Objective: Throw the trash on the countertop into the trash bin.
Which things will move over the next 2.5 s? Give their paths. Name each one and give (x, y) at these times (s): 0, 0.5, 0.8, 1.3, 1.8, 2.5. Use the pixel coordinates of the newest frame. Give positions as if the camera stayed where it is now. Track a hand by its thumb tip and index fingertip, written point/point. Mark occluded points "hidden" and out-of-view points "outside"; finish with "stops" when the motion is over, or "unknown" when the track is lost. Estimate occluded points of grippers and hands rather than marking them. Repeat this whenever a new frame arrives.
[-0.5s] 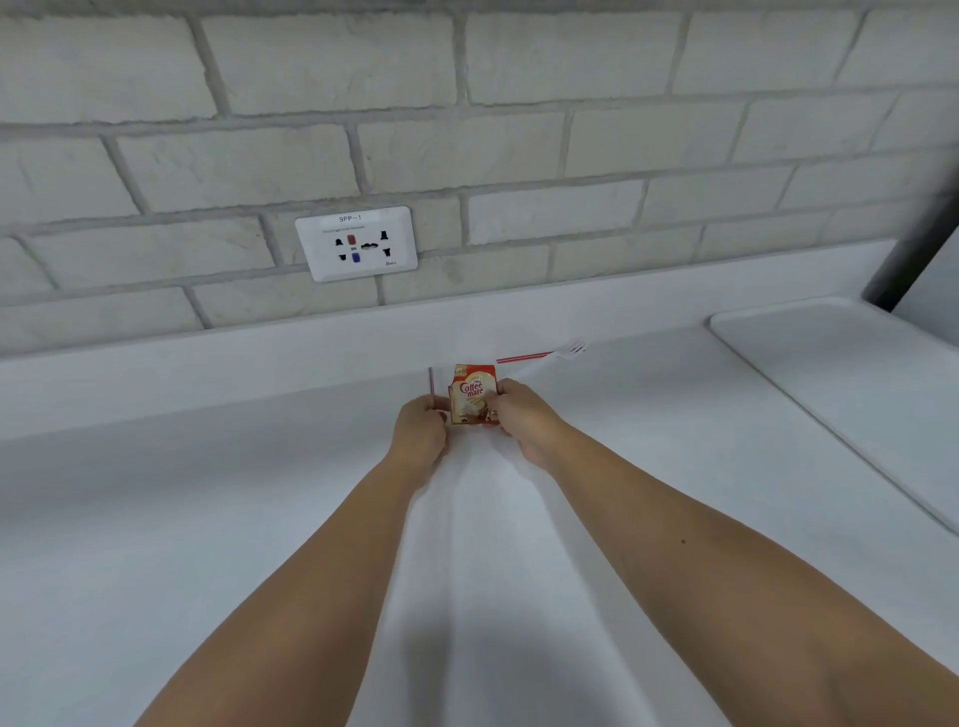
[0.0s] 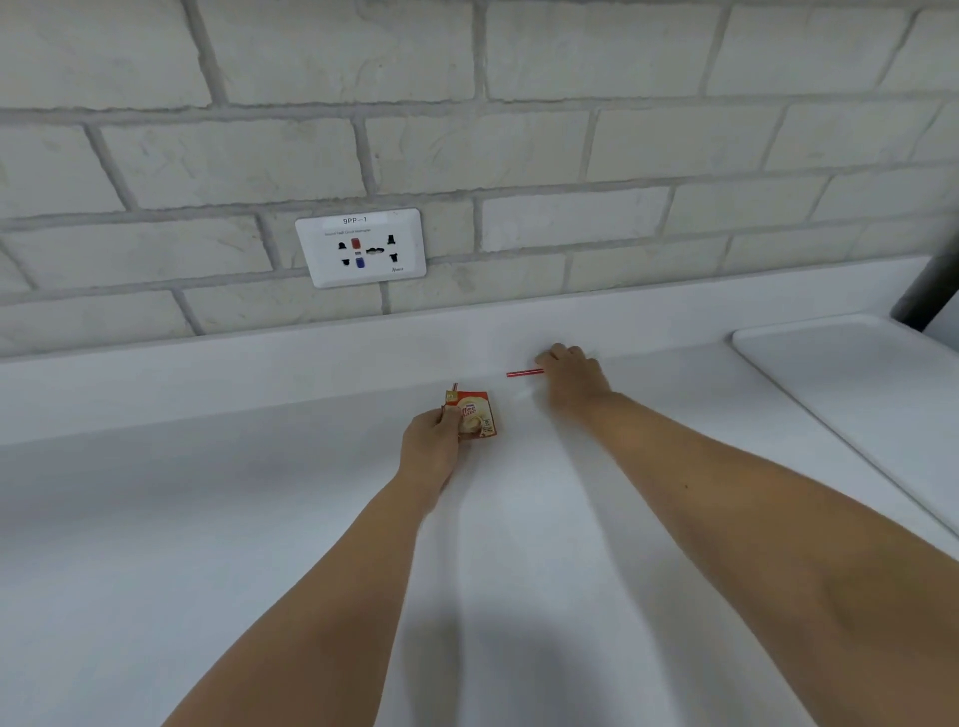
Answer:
red and cream creamer packet with red stirrer: (472, 415) (471, 419) (483, 446) (667, 570) outside outside
red straw in clear wrapper: (545, 370) (567, 411) (575, 427) (836, 654) outside outside
left hand: (450, 410)/(475, 417) (451, 408)/(470, 421) (464, 434)/(483, 446) (643, 547)/(654, 553) outside outside
right hand: (551, 382)/(542, 362) (565, 401)/(570, 395) (588, 446)/(589, 417) (790, 615)/(784, 622) outside outside

